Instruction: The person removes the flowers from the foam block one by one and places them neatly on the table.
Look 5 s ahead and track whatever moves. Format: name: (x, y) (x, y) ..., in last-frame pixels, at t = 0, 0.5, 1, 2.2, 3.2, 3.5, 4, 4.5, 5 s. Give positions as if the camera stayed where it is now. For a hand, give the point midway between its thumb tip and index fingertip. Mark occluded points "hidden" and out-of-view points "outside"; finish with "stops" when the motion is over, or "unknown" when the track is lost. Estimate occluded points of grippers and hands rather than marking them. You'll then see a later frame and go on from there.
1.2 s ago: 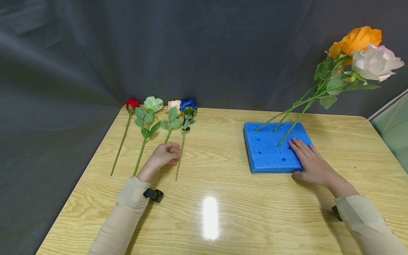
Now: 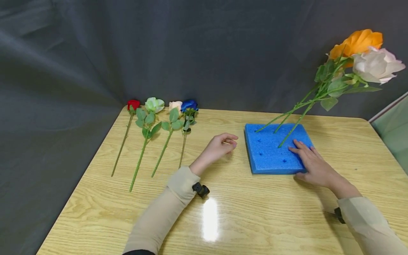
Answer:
white rose with pink centre: (337, 88) (337, 88) (337, 88) (337, 88) (337, 94) (340, 100) (320, 88) (259, 76) (241, 75)
large peach rose: (312, 91) (312, 91) (312, 91) (305, 90) stops
orange rose: (328, 80) (328, 80) (328, 80) (319, 79) stops
left hand: (241, 142) (254, 140) (257, 137) (267, 135) (268, 134) (269, 135) (266, 134) (260, 131) (256, 127)
right hand: (297, 161) (297, 162) (297, 162) (303, 154) (301, 149) stops

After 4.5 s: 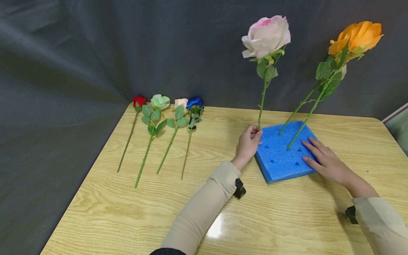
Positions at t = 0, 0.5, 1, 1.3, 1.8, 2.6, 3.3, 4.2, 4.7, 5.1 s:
white rose with pink centre: (267, 73) (249, 72) (237, 77) (231, 79) (222, 82) (219, 84) (212, 82) (219, 92) (219, 102) (226, 110)
left hand: (267, 130) (263, 126) (262, 127) (260, 128) (259, 127) (258, 126) (254, 121) (255, 125) (248, 130) (249, 138)

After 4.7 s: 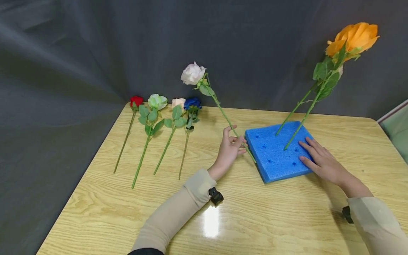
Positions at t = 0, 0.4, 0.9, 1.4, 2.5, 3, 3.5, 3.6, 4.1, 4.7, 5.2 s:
white rose with pink centre: (217, 102) (224, 111) (227, 118) (222, 119) (213, 129) (209, 133) stops
left hand: (245, 131) (246, 138) (241, 146) (231, 144) (217, 149) (212, 152) (210, 149) (210, 149) (210, 150) (213, 142) (228, 142)

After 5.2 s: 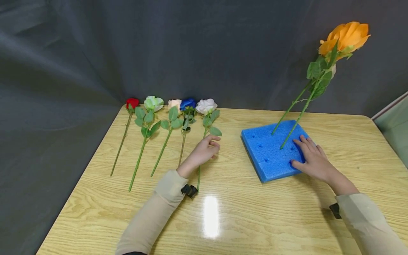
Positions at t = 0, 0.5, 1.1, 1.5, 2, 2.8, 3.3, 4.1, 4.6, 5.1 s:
blue foam block: (279, 151) (278, 151) (282, 154) (283, 155) (283, 155) (283, 159) (283, 159) (284, 160) (286, 158) (288, 153)
large peach rose: (304, 89) (304, 89) (299, 91) (298, 90) (298, 91) (287, 93) (284, 93) (285, 94) (283, 95) (279, 95)
orange rose: (321, 75) (320, 76) (317, 78) (314, 78) (315, 79) (303, 82) (300, 83) (300, 83) (298, 83) (290, 84)
left hand: (224, 142) (233, 144) (241, 142) (248, 139) (251, 141) (255, 139) (261, 137) (272, 136) (275, 138) (275, 138)
right hand: (297, 149) (296, 149) (299, 152) (299, 152) (305, 150) (302, 150) (301, 150) (309, 150) (308, 148) (308, 144)

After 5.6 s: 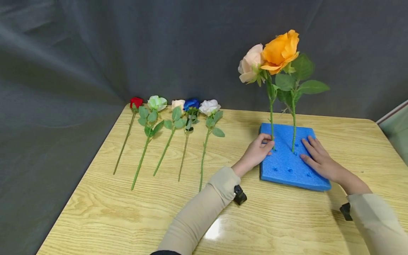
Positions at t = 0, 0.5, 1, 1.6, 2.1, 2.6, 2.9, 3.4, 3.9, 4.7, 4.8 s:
large peach rose: (270, 94) (264, 96) (250, 101) (246, 103) (228, 98) (233, 103) (238, 110) (240, 121) (238, 127) (230, 131) (230, 131)
left hand: (279, 140) (278, 141) (276, 141) (275, 140) (268, 131) (263, 134) (259, 142) (252, 154) (246, 155) (236, 157) (236, 157)

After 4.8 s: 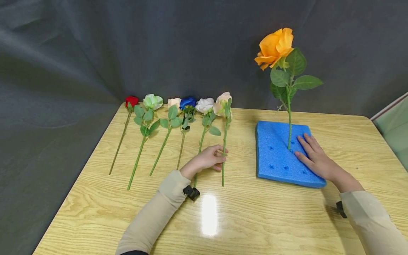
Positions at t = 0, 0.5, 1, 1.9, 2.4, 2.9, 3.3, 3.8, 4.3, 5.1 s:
left hand: (232, 156) (229, 156) (229, 159) (230, 158) (229, 157) (242, 144) (258, 139) (267, 137) (273, 136) (290, 137)

